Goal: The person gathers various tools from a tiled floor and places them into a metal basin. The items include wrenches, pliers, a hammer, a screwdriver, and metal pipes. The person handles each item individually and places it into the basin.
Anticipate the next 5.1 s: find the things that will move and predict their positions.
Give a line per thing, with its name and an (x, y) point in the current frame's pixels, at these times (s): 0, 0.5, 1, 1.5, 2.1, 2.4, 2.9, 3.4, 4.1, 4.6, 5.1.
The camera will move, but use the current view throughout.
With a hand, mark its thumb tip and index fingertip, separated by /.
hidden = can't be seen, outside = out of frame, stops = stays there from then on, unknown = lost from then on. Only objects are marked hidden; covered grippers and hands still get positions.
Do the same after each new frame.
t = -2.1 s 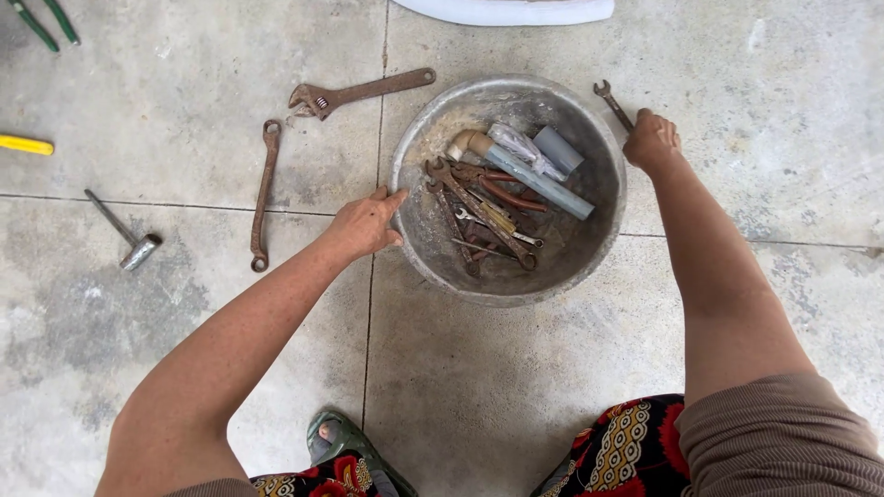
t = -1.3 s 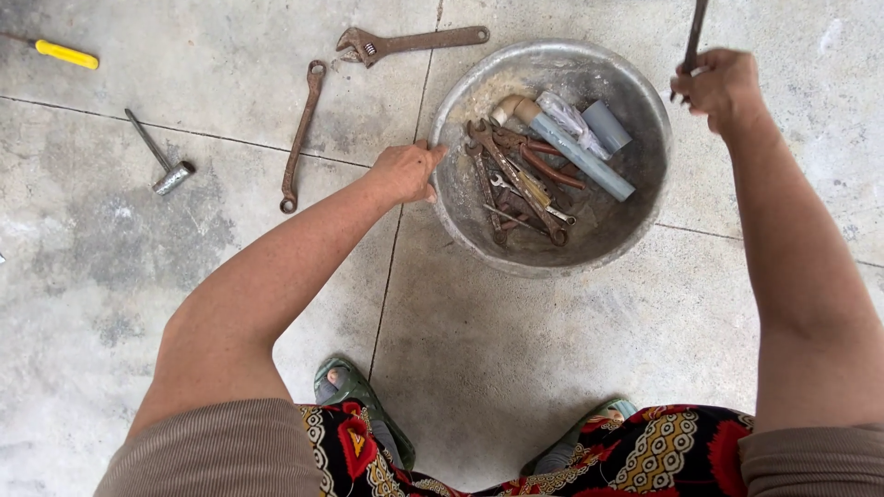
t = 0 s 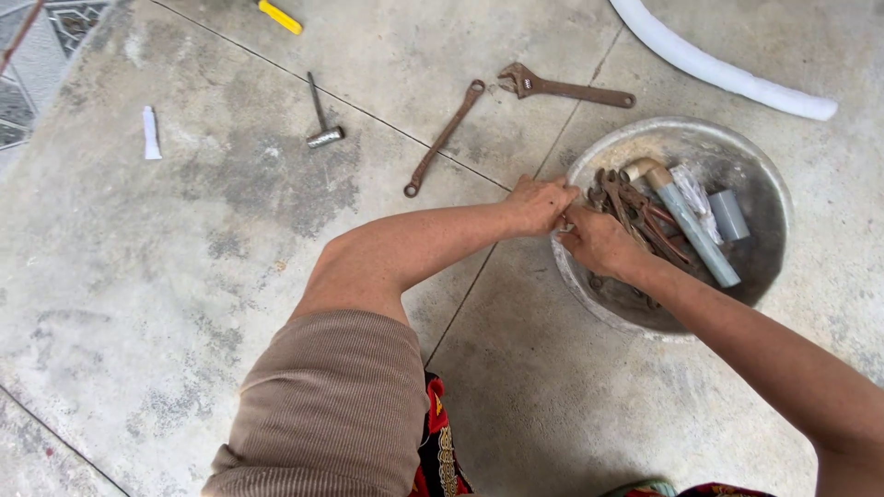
long rusty ring wrench: (445, 138) (445, 138) (445, 138) (468, 143) (567, 80) (624, 178) (704, 208) (674, 205) (620, 230) (615, 236) (617, 228)
left hand: (560, 222)/(571, 197) (492, 184)/(483, 185) (430, 155)/(433, 159) (456, 174)/(445, 163) (519, 118)/(508, 111) (573, 174)/(571, 158) (656, 118)/(655, 109) (637, 149)/(628, 143) (588, 155)/(588, 144) (600, 186)/(595, 165) (594, 212)/(590, 211)
right hand: (563, 233)/(562, 211) (555, 222)/(546, 207) (554, 210)/(547, 200) (558, 212)/(550, 205) (597, 192)/(591, 181) (631, 191)/(642, 159) (691, 238)/(686, 234) (661, 237)/(660, 233) (603, 251)/(606, 236) (597, 258)/(597, 247) (626, 259)/(634, 234)

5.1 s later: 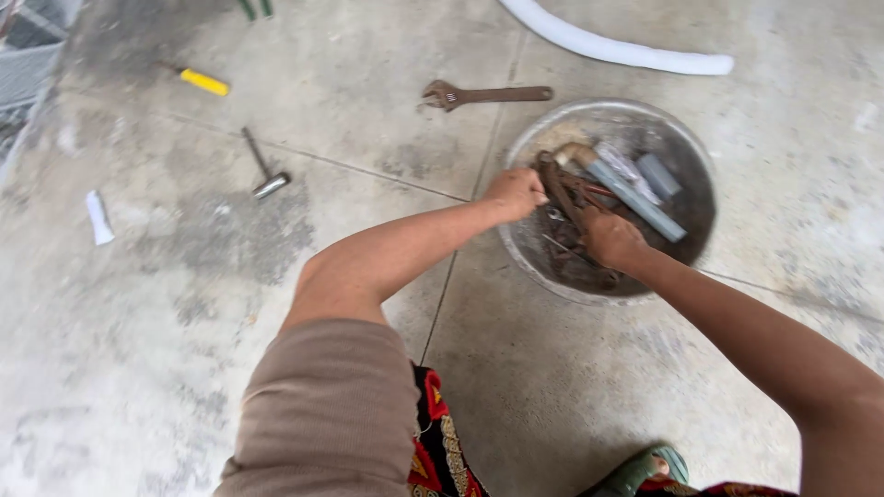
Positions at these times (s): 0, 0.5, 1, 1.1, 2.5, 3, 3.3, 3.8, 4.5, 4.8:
long rusty ring wrench: (570, 211) (614, 220) (624, 225) (625, 225) (613, 219) stops
T-shaped socket wrench: (264, 170) (264, 170) (264, 170) (264, 170) (388, 128) (626, 134) (676, 172) (716, 193) (736, 280) (723, 269)
left hand: (545, 200)/(542, 199) (573, 215)/(562, 211) (472, 187)/(468, 194) (466, 190)/(458, 192) (395, 162)/(398, 142) (580, 155)/(604, 134) (623, 176)/(649, 155) (656, 167)/(651, 172) (611, 204)/(592, 210) (611, 207)/(594, 212)
right hand: (586, 238)/(589, 213) (625, 247)/(629, 224) (634, 252)/(635, 228) (635, 250)/(636, 228) (622, 244)/(623, 227) (640, 159)/(642, 125) (671, 203)/(672, 192) (706, 221)/(696, 235) (718, 303)/(715, 311) (699, 301)/(702, 306)

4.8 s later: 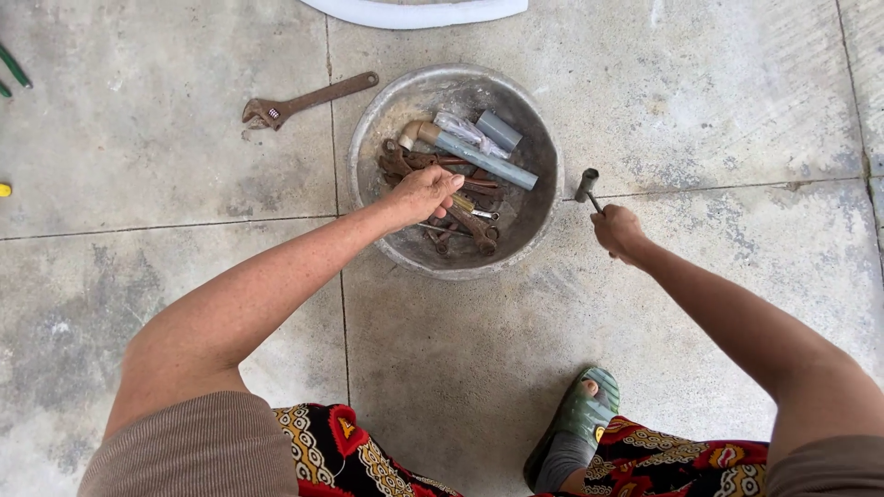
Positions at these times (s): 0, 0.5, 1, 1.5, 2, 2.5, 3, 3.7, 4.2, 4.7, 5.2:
T-shaped socket wrench: (591, 196) (489, 150) (469, 160) (476, 157) (475, 138) (623, 149) (540, 75) (473, 140) (479, 149) stops
round metal basin: (454, 171) (454, 171) (454, 171) (454, 171) (454, 171) (454, 171) (454, 171) (454, 171) (454, 171) (449, 144) (454, 152)
left hand: (458, 178)/(453, 185) (479, 165)/(461, 121) (450, 144)/(449, 133) (453, 190)/(450, 196) (439, 184)/(436, 186) (433, 198)/(431, 196) (454, 177)/(459, 170) (432, 174)/(432, 172) (389, 164)/(383, 132) (378, 167)/(352, 115) (388, 161)/(367, 120)
right hand: (595, 225)/(599, 229) (518, 160)/(508, 186) (498, 168)/(495, 188) (488, 173)/(490, 185) (488, 157)/(492, 161) (621, 171)/(623, 176) (567, 93)/(550, 112) (487, 158)/(490, 157) (523, 121)/(522, 106) (551, 136)/(542, 89) (564, 155)/(550, 97)

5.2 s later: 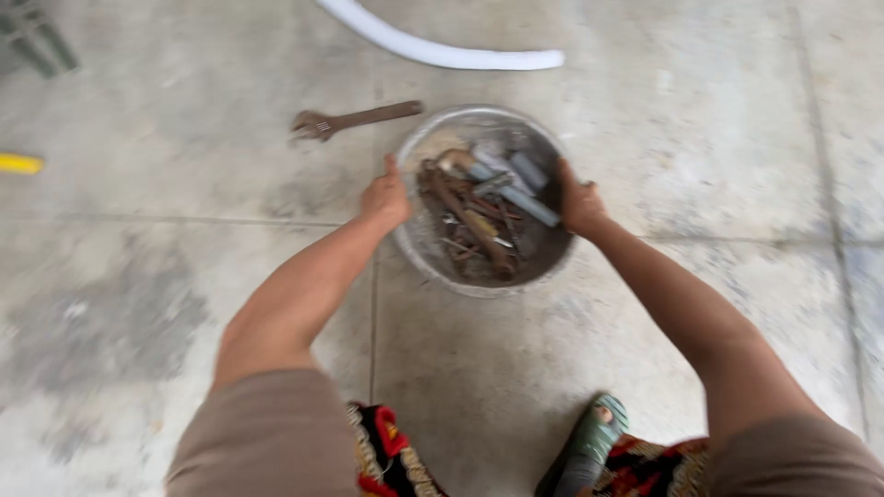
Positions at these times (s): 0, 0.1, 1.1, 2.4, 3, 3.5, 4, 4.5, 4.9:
round metal basin: (486, 199) (482, 200) (331, 116) (128, 116) (163, 74) (227, 29) (257, 47) (245, 39) (245, 39)
rusty adjustable wrench: (355, 119) (355, 119) (355, 119) (355, 119) (355, 119) (355, 119) (355, 119) (355, 119) (383, 130)
left hand: (403, 197)/(388, 157) (408, 179)/(392, 149) (281, 130)/(257, 112) (53, 200)/outside (59, 136)/outside (160, 77)/(133, 51) (211, 97)/(189, 61) (228, 93)/(224, 55) (302, 126)/(305, 103)
right hand: (570, 211)/(562, 158) (566, 213)/(569, 155) (487, 66)/(454, 6) (232, 64)/(191, 27) (270, 40)/(243, 2) (337, 26)/(330, 5) (368, 56)/(357, 29) (381, 58)/(376, 49) (405, 162)/(400, 149)

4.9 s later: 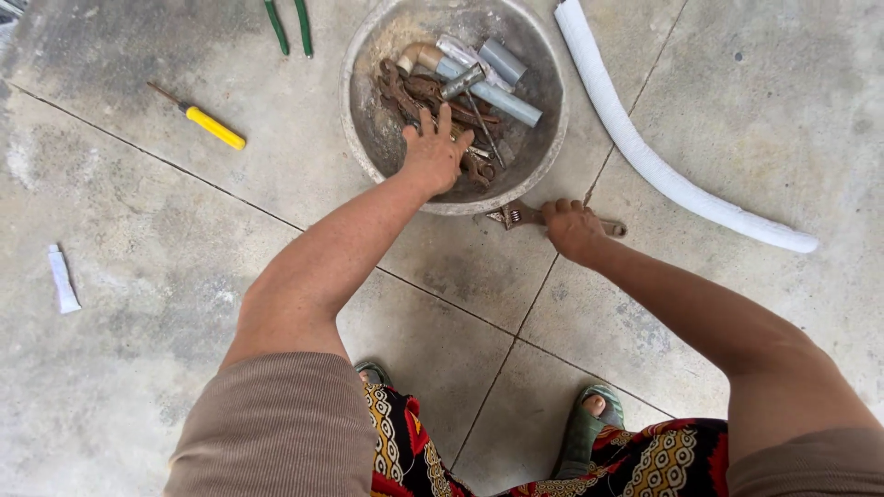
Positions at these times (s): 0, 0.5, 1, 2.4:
rusty adjustable wrench: (555, 218) (570, 208) (588, 99) (474, 117)
left hand: (452, 166)/(463, 135) (428, 172)/(462, 137) (431, 172)/(466, 138) (435, 162)/(463, 133)
right hand: (551, 230)/(550, 211) (562, 221)/(564, 202) (578, 117)/(592, 105) (576, 77)/(575, 68)

